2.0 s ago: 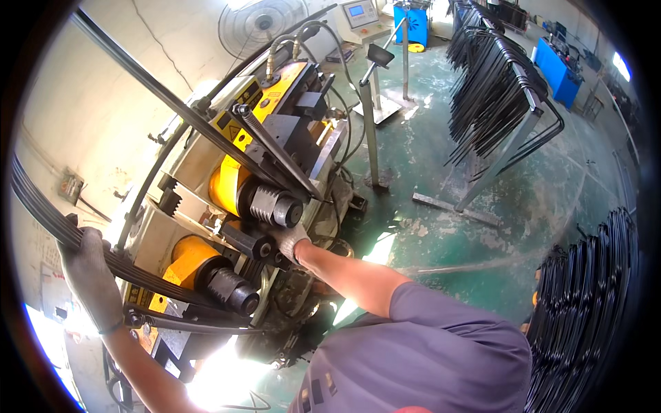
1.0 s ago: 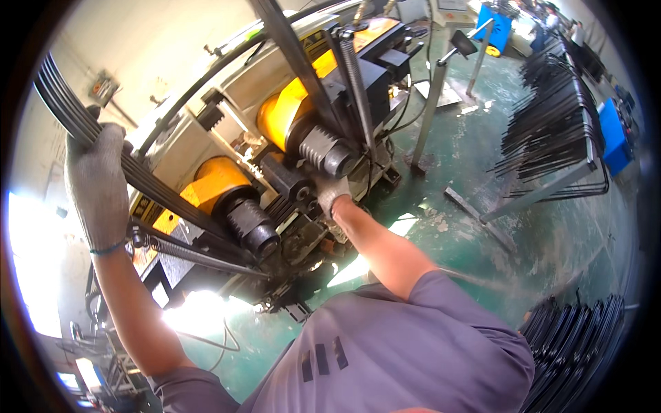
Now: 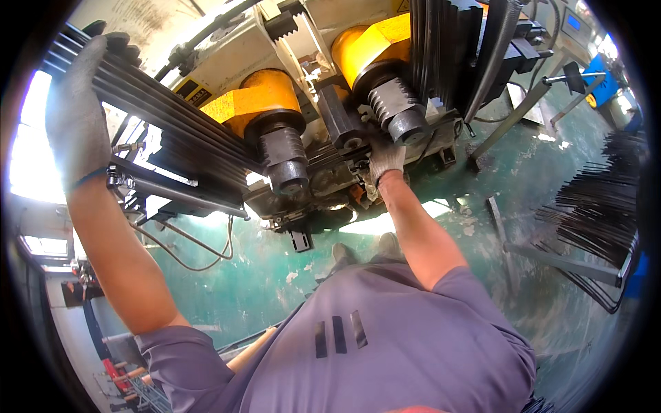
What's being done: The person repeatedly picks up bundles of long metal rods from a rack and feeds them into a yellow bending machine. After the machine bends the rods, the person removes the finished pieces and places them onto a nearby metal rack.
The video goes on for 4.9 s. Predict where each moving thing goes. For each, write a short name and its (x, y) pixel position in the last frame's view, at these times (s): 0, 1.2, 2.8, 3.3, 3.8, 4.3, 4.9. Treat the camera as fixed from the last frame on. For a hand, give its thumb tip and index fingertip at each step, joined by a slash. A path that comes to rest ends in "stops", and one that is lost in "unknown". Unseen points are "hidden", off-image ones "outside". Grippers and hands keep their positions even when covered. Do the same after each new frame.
bundle of black metal rods: (343, 162) (482, 281) hidden hidden hidden hidden hidden
left hand: (99, 42)/(121, 34) (197, 313)/(190, 282) (415, 370)/(412, 362) (358, 410)/(355, 407) outside outside outside/(320, 410)
right hand: (366, 135)/(368, 125) (490, 242)/(489, 241) (480, 286)/(480, 279) (347, 346)/(334, 330) (309, 344)/(298, 328) (308, 343)/(308, 336) (311, 340)/(304, 329)

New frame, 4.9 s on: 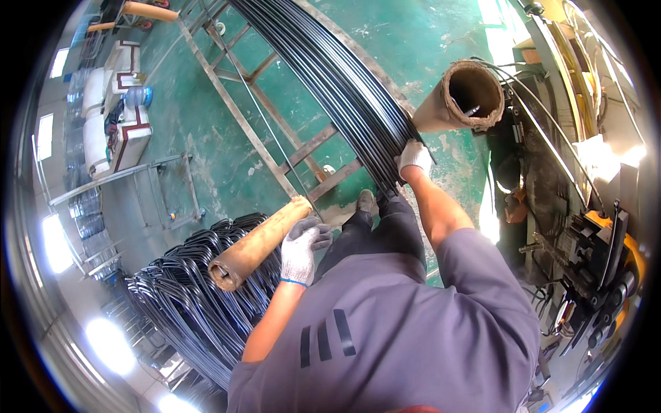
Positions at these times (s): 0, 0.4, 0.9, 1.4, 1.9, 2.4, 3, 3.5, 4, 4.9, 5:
bundle of black metal rods: (336, 62) (331, 61) (317, 71) (358, 165) (460, 242) (577, 257) (603, 239) (601, 244) (602, 252) (596, 238) (596, 239)
left hand: (314, 231)/(316, 221) (307, 233)/(309, 224) (326, 220)/(329, 212) (374, 168)/(378, 179) (461, 149)/(466, 154) (611, 167)/(613, 164) (593, 64)/(594, 77) (606, 87)/(602, 95) (612, 108)/(608, 108) (607, 112)/(604, 118) (612, 119)/(609, 125)
right hand: (399, 159)/(413, 147) (406, 151)/(413, 147) (393, 158)/(391, 174) (429, 330)/(435, 333) (478, 364)/(482, 365) (552, 318)/(554, 314) (586, 303)/(586, 302) (591, 285)/(587, 284) (598, 285)/(592, 285) (585, 271)/(585, 264) (586, 269)/(582, 265)

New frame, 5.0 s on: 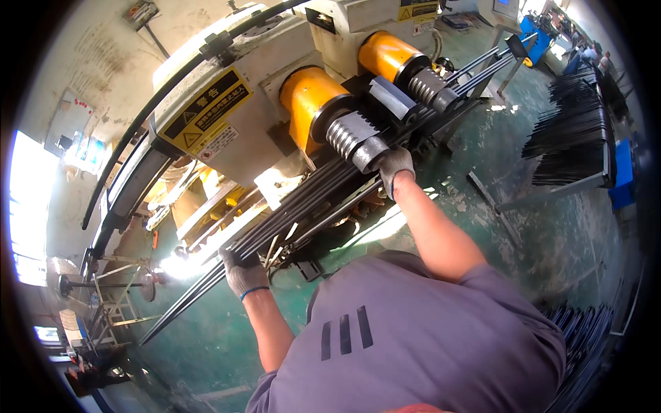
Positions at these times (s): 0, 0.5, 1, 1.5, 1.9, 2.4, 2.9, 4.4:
bundle of black metal rods: (339, 176) (330, 182) (339, 183) (331, 184) (319, 191) (299, 208) (297, 205) (362, 164)
left hand: (219, 248)/(228, 237) (213, 267)/(212, 263) (208, 262)/(210, 251) (234, 244)/(242, 234) (193, 289)/(195, 274) (160, 322)/(166, 312) (156, 314)/(160, 304) (276, 247)/(273, 240)
right hand: (377, 149)/(376, 150) (365, 156)/(373, 153) (427, 170)/(421, 176) (418, 180)/(418, 188) (420, 193)/(424, 192) (432, 246)/(434, 249) (404, 239)/(410, 236) (417, 171)/(415, 169)

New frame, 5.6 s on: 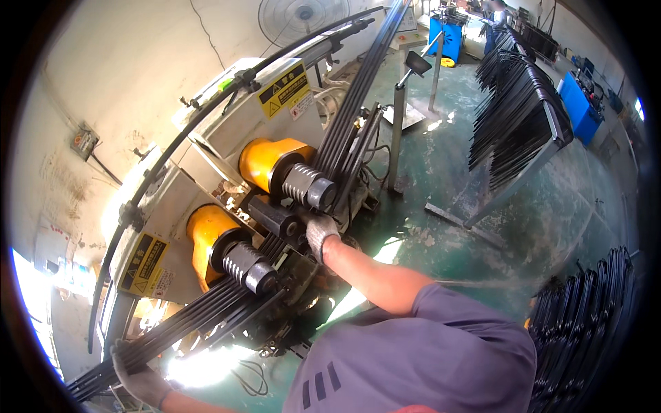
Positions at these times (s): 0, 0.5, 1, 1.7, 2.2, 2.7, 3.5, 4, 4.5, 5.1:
bundle of black metal rods: (284, 240) (295, 245) (296, 253) (299, 249) (300, 245) (300, 256) (306, 244) (295, 250) (444, 247) (559, 149)
left hand: (116, 359)/(115, 343) (91, 248)/(87, 235) (123, 170)/(114, 159) (103, 155)/(99, 137) (103, 145)/(96, 130) (61, 155)/(63, 134) (49, 177)/(51, 170) (59, 173)/(66, 171) outside/(212, 405) (471, 268)/(468, 264)
right hand: (301, 207)/(296, 209) (292, 203)/(296, 199) (288, 207)/(293, 200) (292, 208)/(293, 206) (294, 211)/(293, 211) (295, 217)/(294, 217) (286, 226)/(294, 222) (290, 223)/(293, 216) (425, 227)/(424, 227) (557, 134)/(559, 130)

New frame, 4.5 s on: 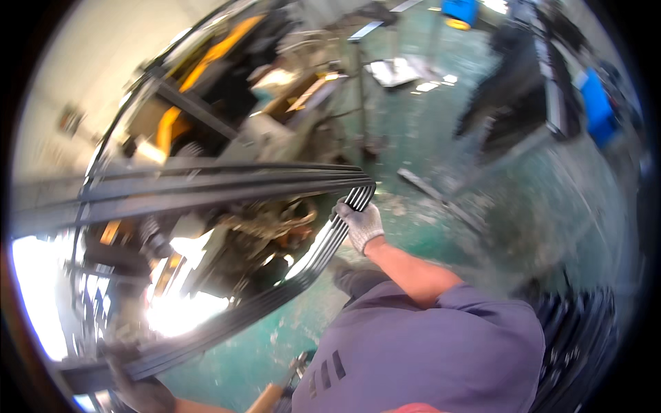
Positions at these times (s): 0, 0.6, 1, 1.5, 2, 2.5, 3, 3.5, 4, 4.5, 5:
bundle of black metal rods: (328, 243) (559, 137) (549, 73) hidden hidden hidden hidden hidden hidden hidden hidden
bundle of black metal rods: hidden hidden hidden hidden hidden outside outside outside outside outside (276, 375)
left hand: (106, 354)/(108, 339) (402, 261)/(403, 255) (413, 274)/(407, 269) (386, 377)/(381, 374) outside outside outside outside outside outside outside
right hand: (338, 208)/(338, 207) (559, 119)/(563, 115) (548, 87)/(548, 83) (408, 274)/(402, 260) (332, 379)/(310, 370) (317, 387)/(299, 379) (314, 388)/(310, 381) (299, 404)/(307, 400) (375, 369)/(377, 359) (427, 276)/(426, 275) (373, 230)/(366, 227)

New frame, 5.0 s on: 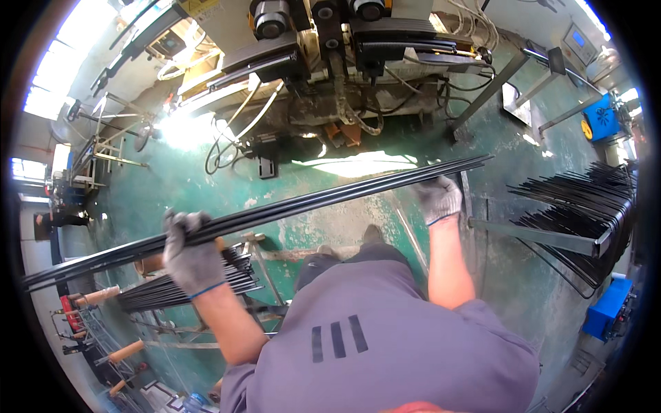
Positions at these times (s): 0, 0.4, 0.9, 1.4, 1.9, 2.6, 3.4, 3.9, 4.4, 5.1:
bundle of black metal rods: (263, 214) (264, 135) (275, 79) (285, 59) (288, 65) (292, 70) (264, 68) (257, 80) (250, 78) (347, 114)
left hand: (168, 223)/(170, 211) (165, 136)/(174, 125) (152, 119)/(156, 116) (180, 93)/(186, 94) (176, 97)/(183, 92) (179, 93)/(187, 86) (155, 114)/(168, 103) (123, 134)/(133, 128) (124, 131)/(132, 125) (145, 151)/(158, 145)
right hand: (437, 177)/(432, 171) (412, 121)/(408, 120) (374, 54)/(375, 58) (327, 45)/(333, 43) (338, 57)/(336, 64) (362, 102)/(362, 106) (386, 146)/(386, 148) (367, 190)/(366, 194) (350, 163)/(356, 165) (357, 173)/(362, 178)

